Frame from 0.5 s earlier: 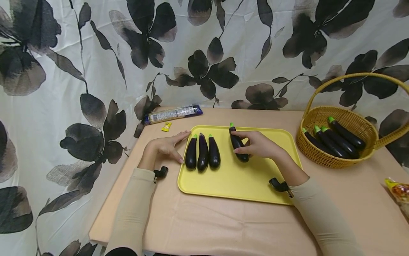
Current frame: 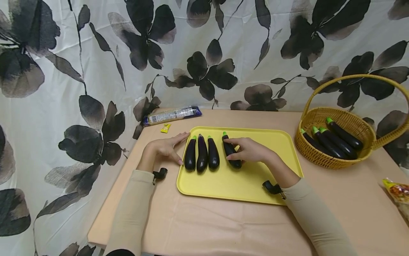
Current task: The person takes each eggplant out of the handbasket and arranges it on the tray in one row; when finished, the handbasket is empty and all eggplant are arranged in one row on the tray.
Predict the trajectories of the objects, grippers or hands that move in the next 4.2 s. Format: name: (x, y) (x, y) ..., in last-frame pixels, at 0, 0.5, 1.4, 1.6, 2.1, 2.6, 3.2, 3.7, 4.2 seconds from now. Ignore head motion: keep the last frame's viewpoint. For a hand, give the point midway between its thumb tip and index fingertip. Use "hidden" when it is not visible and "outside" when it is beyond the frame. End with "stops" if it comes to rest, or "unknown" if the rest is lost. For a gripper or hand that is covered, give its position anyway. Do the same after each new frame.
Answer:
right hand: (225, 149) (220, 152) (228, 138) (235, 132) (258, 120) (282, 112) (313, 109) (318, 115) (323, 126)

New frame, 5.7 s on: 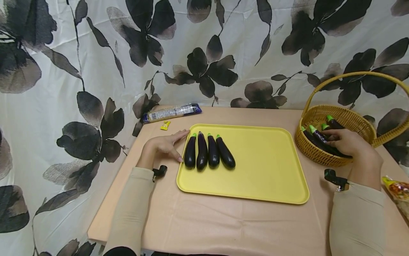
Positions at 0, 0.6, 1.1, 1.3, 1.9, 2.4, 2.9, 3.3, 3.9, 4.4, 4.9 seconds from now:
dark purple eggplant: (327, 143) (324, 143) (325, 142) (328, 138) (330, 128) (315, 124) (288, 124) (271, 129) (256, 138) (245, 146) (240, 150)
right hand: (328, 137) (325, 137) (324, 136) (326, 132) (327, 119) (311, 118) (283, 117) (264, 122) (247, 132) (237, 142) (233, 147)

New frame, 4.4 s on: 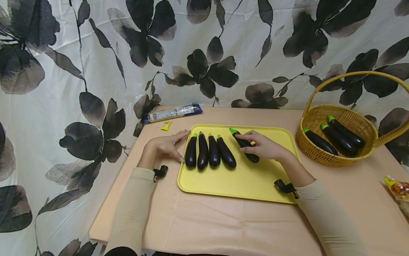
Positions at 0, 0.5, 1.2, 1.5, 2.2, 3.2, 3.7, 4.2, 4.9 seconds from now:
dark purple eggplant: (245, 146) (241, 150) stops
right hand: (238, 143) (234, 147) (233, 147) (232, 148) (261, 120) (315, 105) (319, 113) (317, 122) (316, 130)

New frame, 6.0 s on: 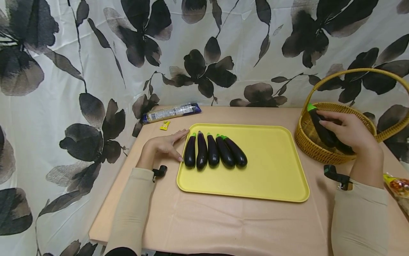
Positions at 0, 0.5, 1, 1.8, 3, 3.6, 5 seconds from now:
dark purple eggplant: (321, 127) (307, 124) (288, 127) (267, 135) (248, 150) stops
right hand: (318, 115) (305, 116) (284, 120) (261, 126) (241, 145) (240, 145) (283, 113)

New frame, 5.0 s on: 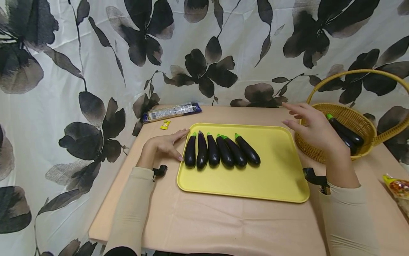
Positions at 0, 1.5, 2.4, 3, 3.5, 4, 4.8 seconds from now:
dark purple eggplant: (343, 142) (343, 142) (336, 139) (333, 140) (332, 140) (332, 138) (338, 124)
right hand: (284, 112) (329, 116) (331, 125) (330, 131) (325, 134) (328, 130) (335, 115)

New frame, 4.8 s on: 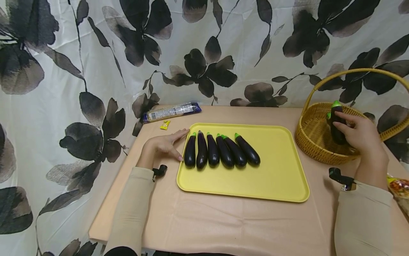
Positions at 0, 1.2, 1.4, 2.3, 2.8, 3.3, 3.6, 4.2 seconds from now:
dark purple eggplant: (338, 124) (323, 118) (314, 120) (277, 132) (266, 139) (262, 146) (259, 149) (259, 149)
right hand: (336, 115) (321, 113) (314, 115) (273, 126) (261, 135) (255, 142) stops

